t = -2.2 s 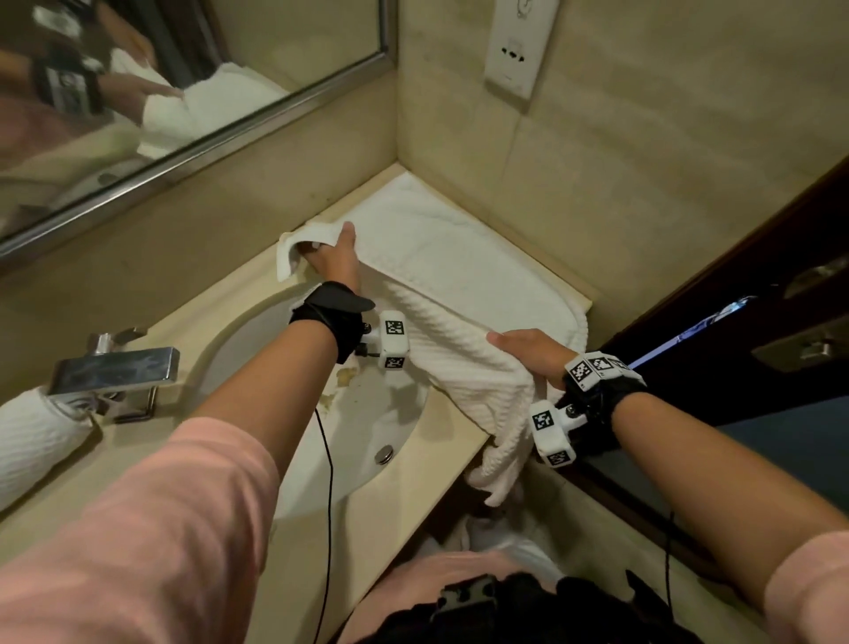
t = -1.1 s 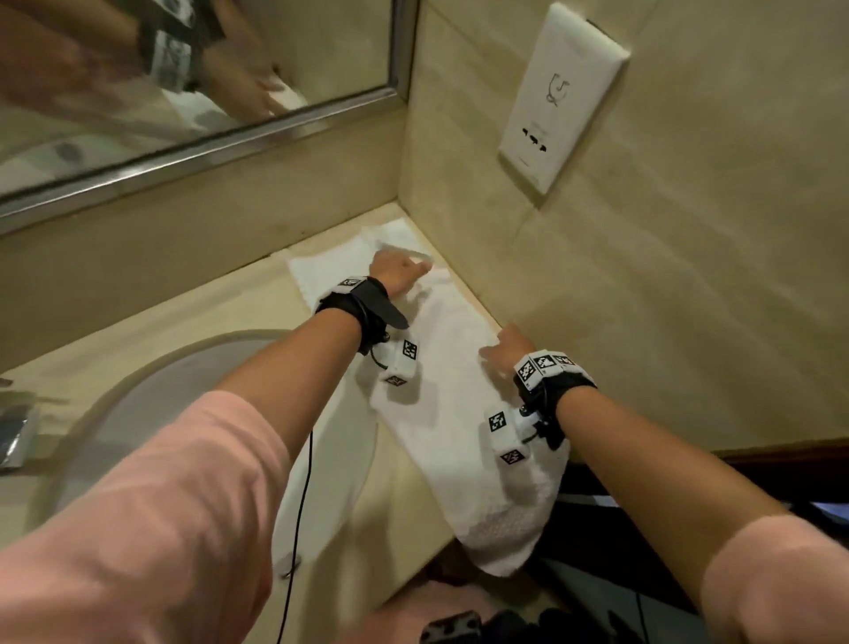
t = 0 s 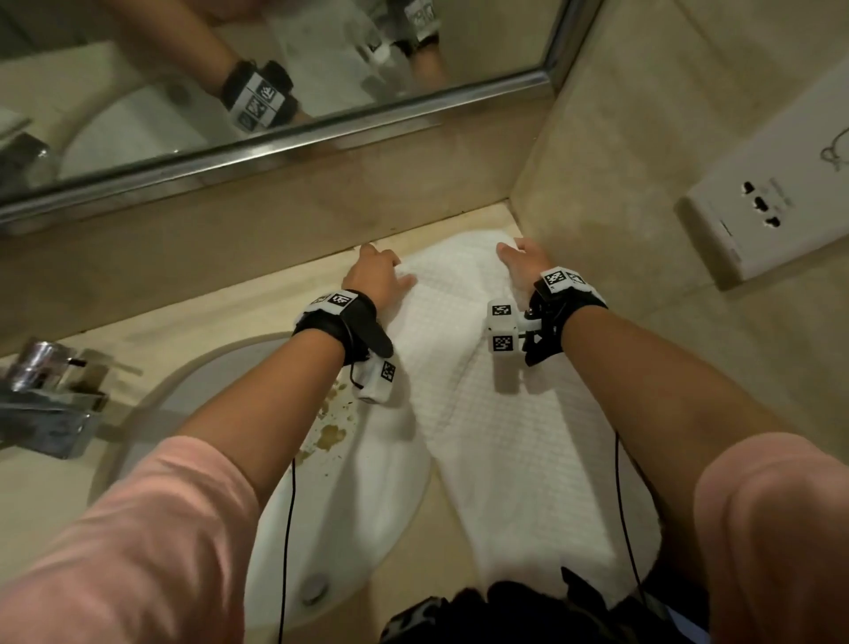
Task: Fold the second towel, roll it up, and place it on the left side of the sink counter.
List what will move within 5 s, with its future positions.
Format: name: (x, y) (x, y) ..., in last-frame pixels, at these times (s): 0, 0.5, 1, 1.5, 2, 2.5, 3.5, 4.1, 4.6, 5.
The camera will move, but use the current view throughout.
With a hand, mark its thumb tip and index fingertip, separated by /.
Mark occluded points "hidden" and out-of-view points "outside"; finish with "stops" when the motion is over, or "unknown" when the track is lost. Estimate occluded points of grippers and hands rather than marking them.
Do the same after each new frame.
white textured towel: (511, 418) (506, 422) (506, 418) (506, 413) (508, 414) (507, 414) (497, 403) stops
left hand: (414, 275)/(394, 262) (388, 266)/(373, 269) (379, 262)/(367, 276) (370, 273)/(373, 273) (365, 271)/(361, 275) (362, 275)/(360, 275) (351, 258)/(329, 255) (345, 256)/(324, 255) (337, 313)/(332, 311) (365, 394)/(372, 407)
right hand: (495, 244)/(507, 247) (516, 261)/(516, 252) (501, 244)/(517, 240) (506, 237)/(503, 231) (515, 245)/(513, 242) (490, 244)/(496, 249) (491, 219)/(504, 216) (476, 231)/(482, 220) (528, 295)/(521, 281) (584, 413)/(572, 407)

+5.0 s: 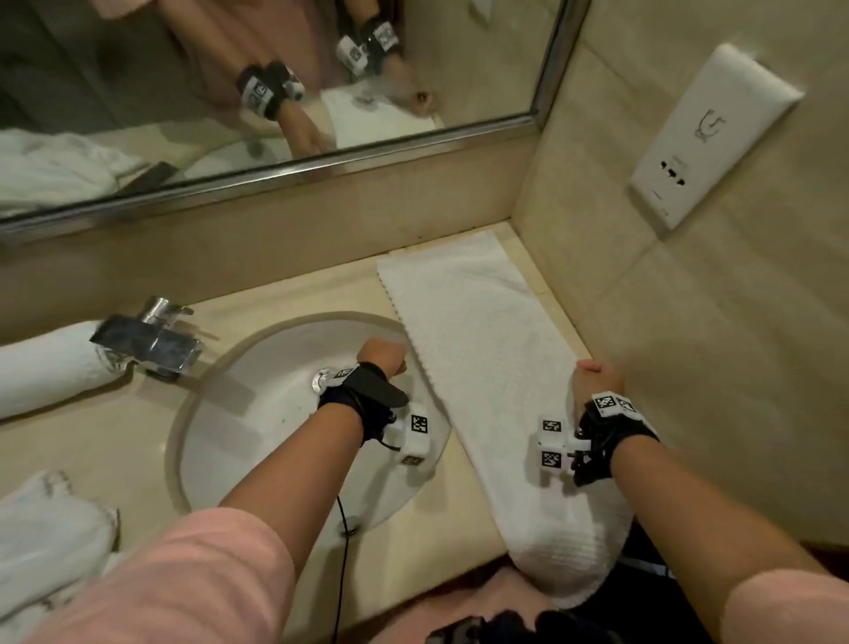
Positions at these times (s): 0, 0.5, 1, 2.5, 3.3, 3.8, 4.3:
white textured towel: (501, 392) (501, 392) (506, 399) (484, 404) (486, 406) stops
left hand: (398, 355)/(404, 360) (449, 474)/(451, 485) (495, 547)/(506, 557) (444, 535)/(412, 517) (446, 540)/(453, 563) (442, 545)/(435, 537) (436, 548)/(444, 566)
right hand: (579, 374)/(569, 367) (621, 480)/(641, 459) (626, 505)/(634, 512) (599, 518)/(598, 537) (587, 518)/(611, 543) (596, 518)/(622, 544) (599, 519)/(609, 542)

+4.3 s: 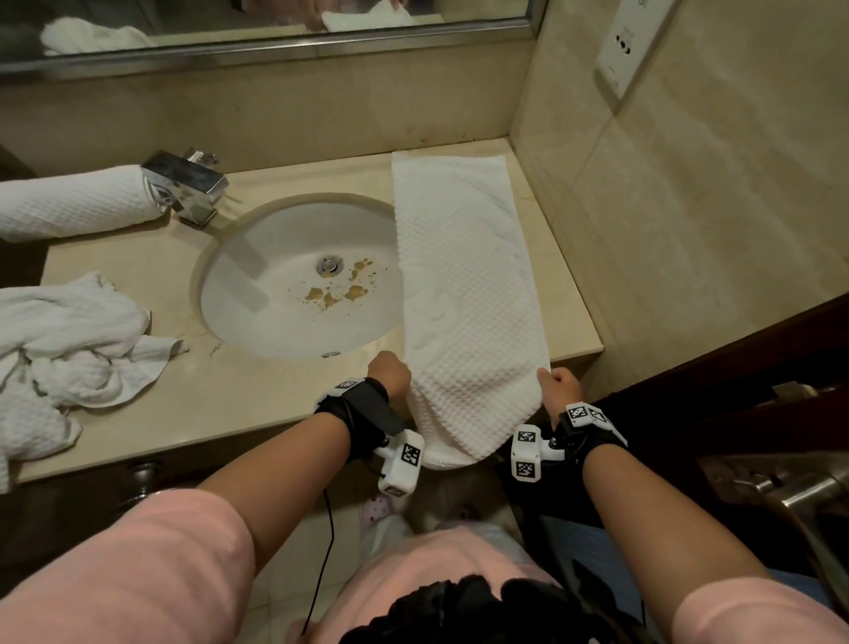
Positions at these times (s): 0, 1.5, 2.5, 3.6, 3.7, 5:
white textured towel: (471, 308) (467, 315) (470, 317) (476, 349) (476, 355) (477, 397)
left hand: (399, 370)/(403, 379) (426, 427)/(395, 412) (444, 396)/(449, 408) (436, 420)/(434, 443) (446, 441)/(433, 461) (420, 542)/(423, 536)
right hand: (542, 371)/(546, 385) (533, 383)/(538, 386) (518, 390)/(521, 401) (544, 468)/(539, 463) (547, 472)/(548, 473) (546, 532)/(551, 552)

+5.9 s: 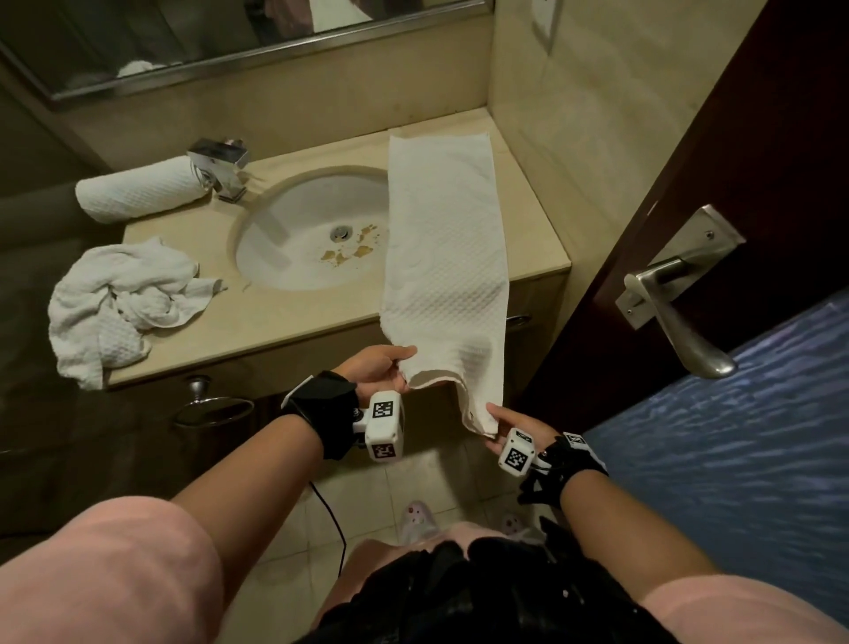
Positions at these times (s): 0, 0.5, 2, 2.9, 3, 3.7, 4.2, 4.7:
white textured towel: (447, 272) (446, 277) (447, 275) (454, 278) (456, 277) (455, 256) stops
left hand: (413, 355)/(428, 354) (395, 390)/(395, 403) (383, 428)/(396, 413) (392, 409)/(396, 411) (394, 400)/(397, 403) (371, 278)/(376, 279) (369, 206)/(372, 203) (388, 187)/(391, 184)
right hand: (482, 404)/(480, 416) (516, 413)/(518, 418) (540, 419)/(520, 413) (493, 402)/(493, 414) (490, 404)/(491, 411) (498, 311)/(500, 315) unknown

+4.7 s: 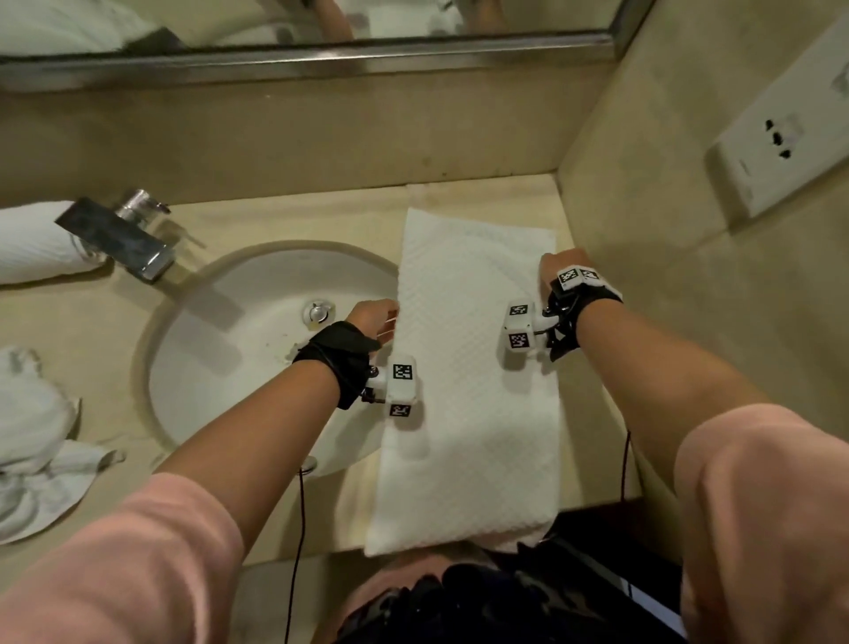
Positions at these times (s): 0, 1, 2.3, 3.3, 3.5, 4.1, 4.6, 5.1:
white textured towel: (472, 392) (472, 395) (475, 391) (475, 391) (475, 391) (466, 381) (465, 408) (465, 452)
left hand: (398, 307)/(402, 310) (410, 299)/(401, 306) (396, 340)/(396, 343) (334, 599)/(323, 624) (364, 597)/(364, 581) (400, 558)/(388, 540) (406, 603)/(410, 584) (387, 630)/(428, 636)
right hand: (555, 271)/(550, 270) (555, 238)/(563, 234) (568, 337)/(570, 320) (539, 583)/(530, 560) (514, 576)/(522, 564) (506, 540)/(533, 520) (516, 561)/(519, 553) outside

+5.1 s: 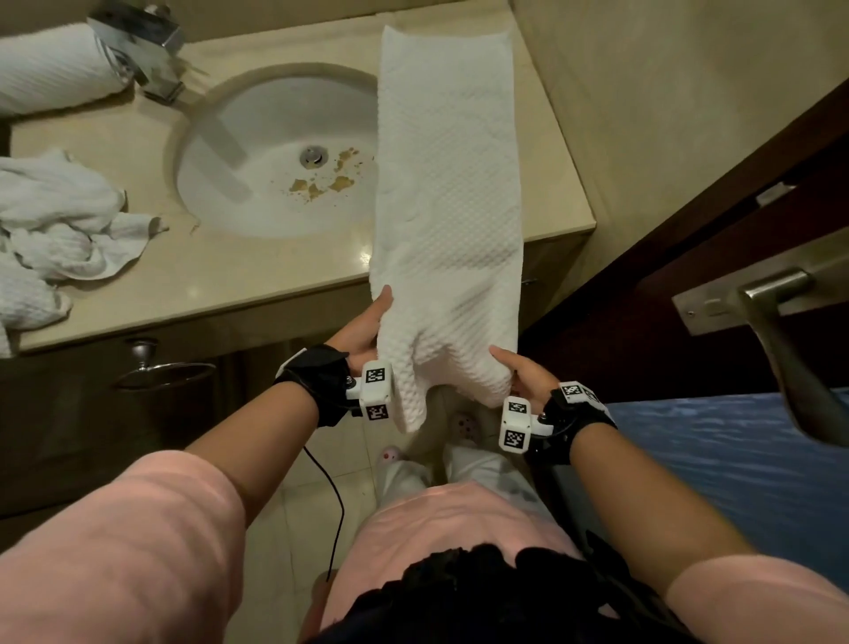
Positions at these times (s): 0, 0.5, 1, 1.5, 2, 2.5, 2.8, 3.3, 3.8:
white textured towel: (448, 219) (448, 235) (447, 245) (448, 243) (449, 241) (449, 236) (449, 234) (447, 228) (449, 227)
left hand: (393, 293)/(426, 307) (403, 370)/(411, 367) (380, 391)/(387, 405) (382, 400)/(397, 408) (393, 416)/(393, 415) (379, 412)/(383, 406) (362, 418)/(387, 399) (371, 368)/(370, 375) (379, 360)/(367, 373)
right hand: (487, 353)/(479, 363) (507, 374)/(499, 377) (518, 379)/(537, 380) (514, 395)/(520, 409) (524, 407)/(538, 420) (525, 408)/(534, 397) (533, 404)/(528, 387) (530, 396)/(525, 374) (521, 374)/(522, 377)

